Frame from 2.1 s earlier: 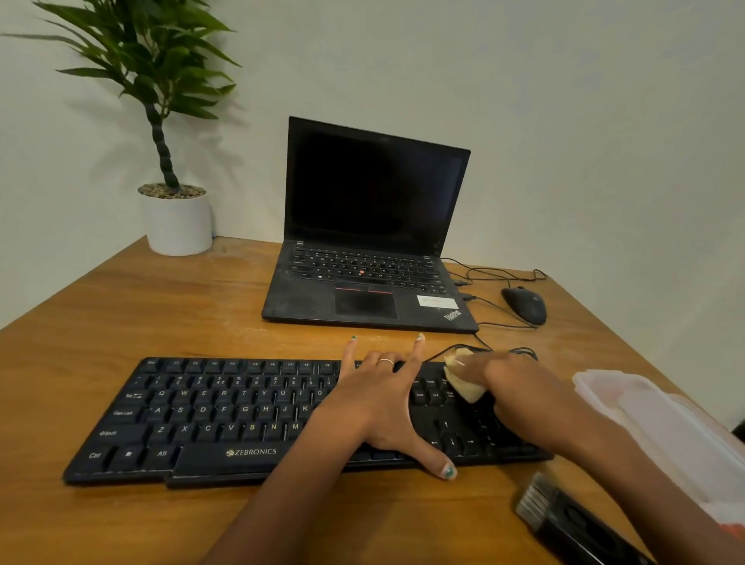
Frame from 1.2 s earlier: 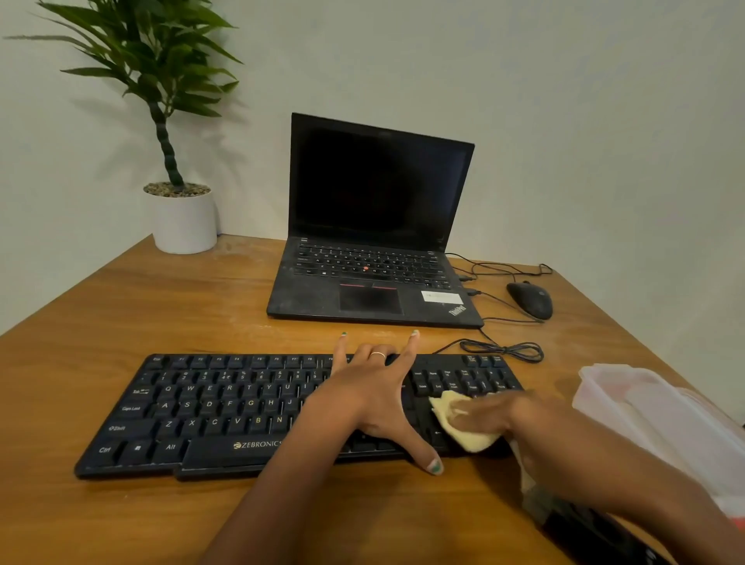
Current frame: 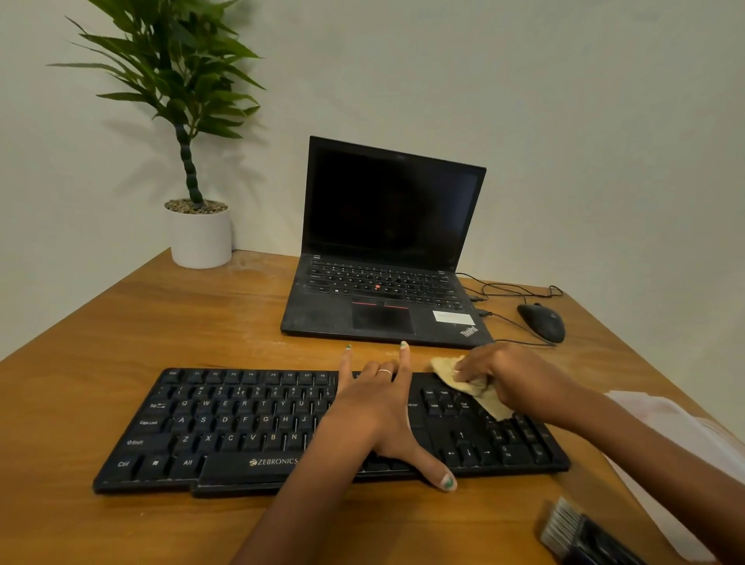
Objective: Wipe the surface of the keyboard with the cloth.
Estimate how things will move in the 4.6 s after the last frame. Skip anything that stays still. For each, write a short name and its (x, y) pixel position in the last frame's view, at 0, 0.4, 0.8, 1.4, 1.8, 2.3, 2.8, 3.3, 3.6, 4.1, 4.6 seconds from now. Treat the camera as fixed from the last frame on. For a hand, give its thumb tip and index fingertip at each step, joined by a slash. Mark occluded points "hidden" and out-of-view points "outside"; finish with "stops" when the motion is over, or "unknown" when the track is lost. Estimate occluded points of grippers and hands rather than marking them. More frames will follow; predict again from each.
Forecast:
pale yellow cloth: (468, 382) (427, 373) (447, 375) (494, 374) (471, 415) (482, 439) (444, 420) (445, 428) (470, 377) (443, 382) (415, 383)
left hand: (449, 474)/(410, 335) (450, 473)/(408, 334) (453, 476)/(415, 337) (452, 478)/(416, 340) (453, 475)/(416, 340) (454, 475)/(416, 343) (452, 474)/(416, 340) (452, 473)/(418, 341) (451, 473)/(420, 341) (365, 483)/(358, 340) (373, 476)/(361, 342)
right hand: (478, 375)/(440, 364) (443, 384)/(407, 372) (464, 386)/(429, 370) (505, 358)/(472, 351) (481, 427)/(452, 389) (505, 443)/(455, 402) (440, 457)/(421, 406) (448, 453)/(419, 412) (489, 369)/(447, 337) (460, 389)/(429, 354) (424, 400)/(401, 356)

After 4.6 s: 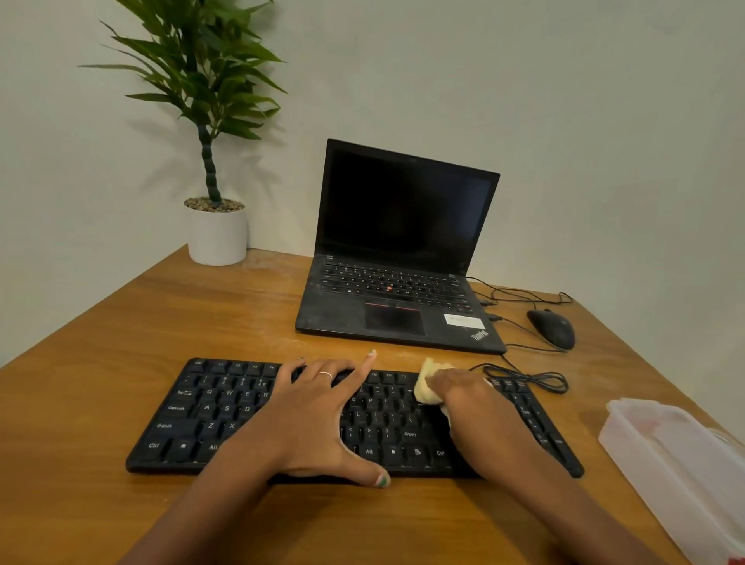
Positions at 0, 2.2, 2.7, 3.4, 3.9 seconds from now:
pale yellow cloth: (430, 383) (403, 412) (394, 430) (393, 408) (386, 379)
right hand: (438, 400)/(415, 356) (411, 477)/(368, 447) (402, 446)/(375, 398) (378, 453)/(370, 381) (359, 414)/(356, 374)

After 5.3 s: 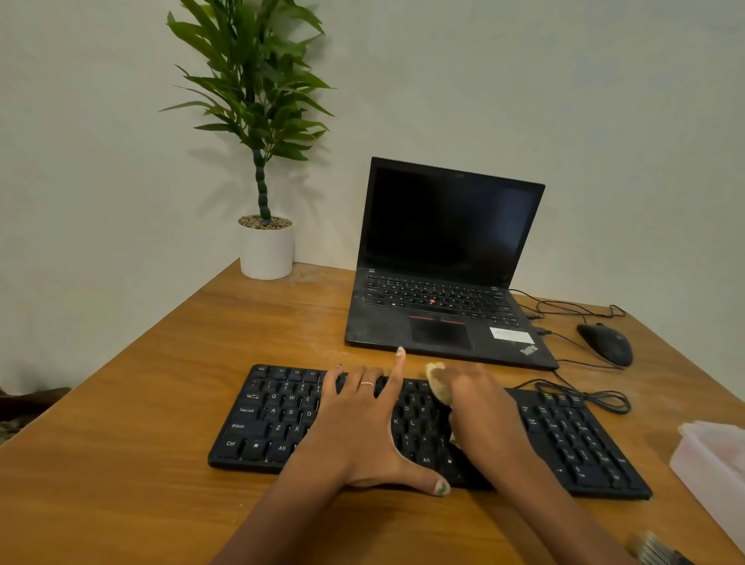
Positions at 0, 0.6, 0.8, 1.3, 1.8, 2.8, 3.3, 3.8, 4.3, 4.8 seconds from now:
pale yellow cloth: (438, 382) (421, 395) (434, 386) (389, 415) (436, 416) (392, 413) (432, 405) (394, 406) (423, 395) (403, 384)
black Zebronics keyboard: (424, 428) (426, 429) (431, 430) (435, 433) (431, 434) (436, 437) (440, 436) (441, 433) stops
left hand: (445, 481)/(406, 341) (444, 480)/(406, 344) (407, 490)/(372, 353) (367, 487)/(335, 373) (365, 483)/(333, 374) (345, 480)/(296, 354) (348, 478)/(301, 357) (348, 477)/(302, 355) (343, 476)/(284, 354) (344, 477)/(281, 354)
right hand: (437, 384)/(422, 355) (429, 413)/(406, 379) (446, 405)/(417, 369) (396, 448)/(359, 408) (452, 432)/(425, 393) (408, 449)/(376, 404) (433, 413)/(413, 372) (405, 441)/(364, 403) (436, 401)/(416, 362) (419, 393)/(397, 367)

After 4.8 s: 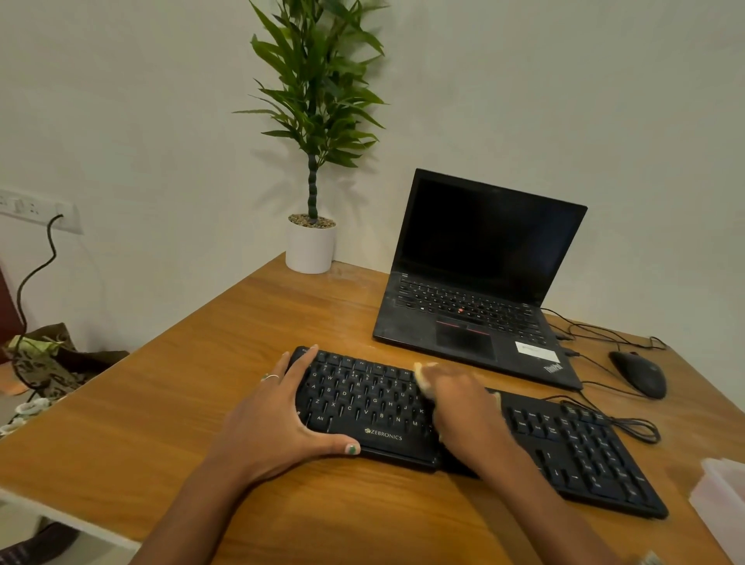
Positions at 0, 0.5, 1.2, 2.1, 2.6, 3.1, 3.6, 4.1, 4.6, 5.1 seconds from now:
pale yellow cloth: (423, 379) (405, 376) (380, 382) (370, 377) (338, 381) (358, 370) (334, 389) (371, 383) (372, 406) (358, 380)
right hand: (436, 389)/(418, 363) (425, 396)/(396, 363) (407, 398)/(368, 357) (382, 389)/(360, 356) (333, 416)/(315, 382) (355, 389)/(345, 352) (328, 424)/(306, 390) (366, 417)/(352, 366) (363, 446)/(343, 398) (350, 421)/(339, 366)

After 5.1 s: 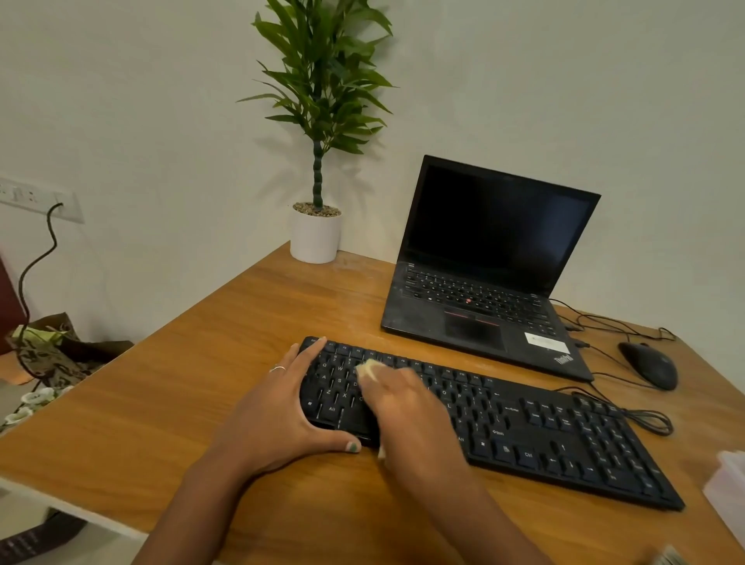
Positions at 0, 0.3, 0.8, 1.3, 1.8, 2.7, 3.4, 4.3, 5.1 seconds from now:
pale yellow cloth: (369, 372) (339, 376) (357, 358) (316, 373) (362, 357) (311, 344) (315, 333) (301, 350) (326, 364)
left hand: (363, 451)/(327, 329) (360, 445)/(324, 328) (362, 448)/(323, 328) (360, 444)/(322, 325) (361, 448)/(310, 324) (357, 431)/(292, 328) (357, 428)/(306, 332) (351, 427)/(269, 311) (357, 425)/(273, 306)
right hand: (361, 413)/(349, 358) (343, 408)/(329, 372) (356, 376)/(346, 349) (323, 420)/(301, 393) (363, 354)/(348, 332) (321, 366)/(302, 356) (325, 353)/(308, 335) (318, 391)/(294, 382) (338, 393)/(310, 369)

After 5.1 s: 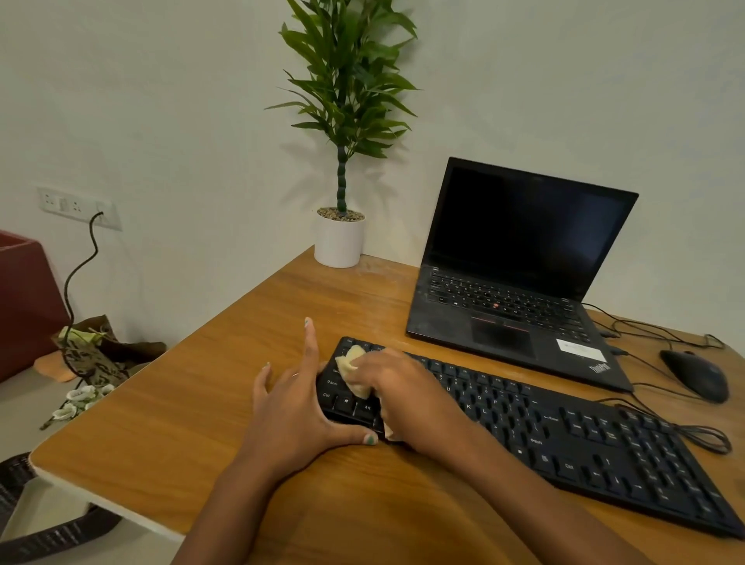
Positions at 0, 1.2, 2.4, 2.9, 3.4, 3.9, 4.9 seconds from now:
pale yellow cloth: (353, 370) (404, 350) (508, 378) (469, 370) (587, 399) (643, 417) (712, 481)
left hand: (385, 433)/(301, 312) (412, 438)/(393, 354) (415, 444)/(394, 358) (416, 445)/(395, 359) (417, 454)/(398, 363) (413, 449)/(391, 365) (410, 447)/(391, 365)
right hand: (365, 399)/(337, 375) (406, 335)/(376, 321) (510, 363)/(480, 359) (477, 360)/(445, 348) (582, 386)/(556, 380) (657, 413)/(615, 397) (708, 454)/(685, 456)

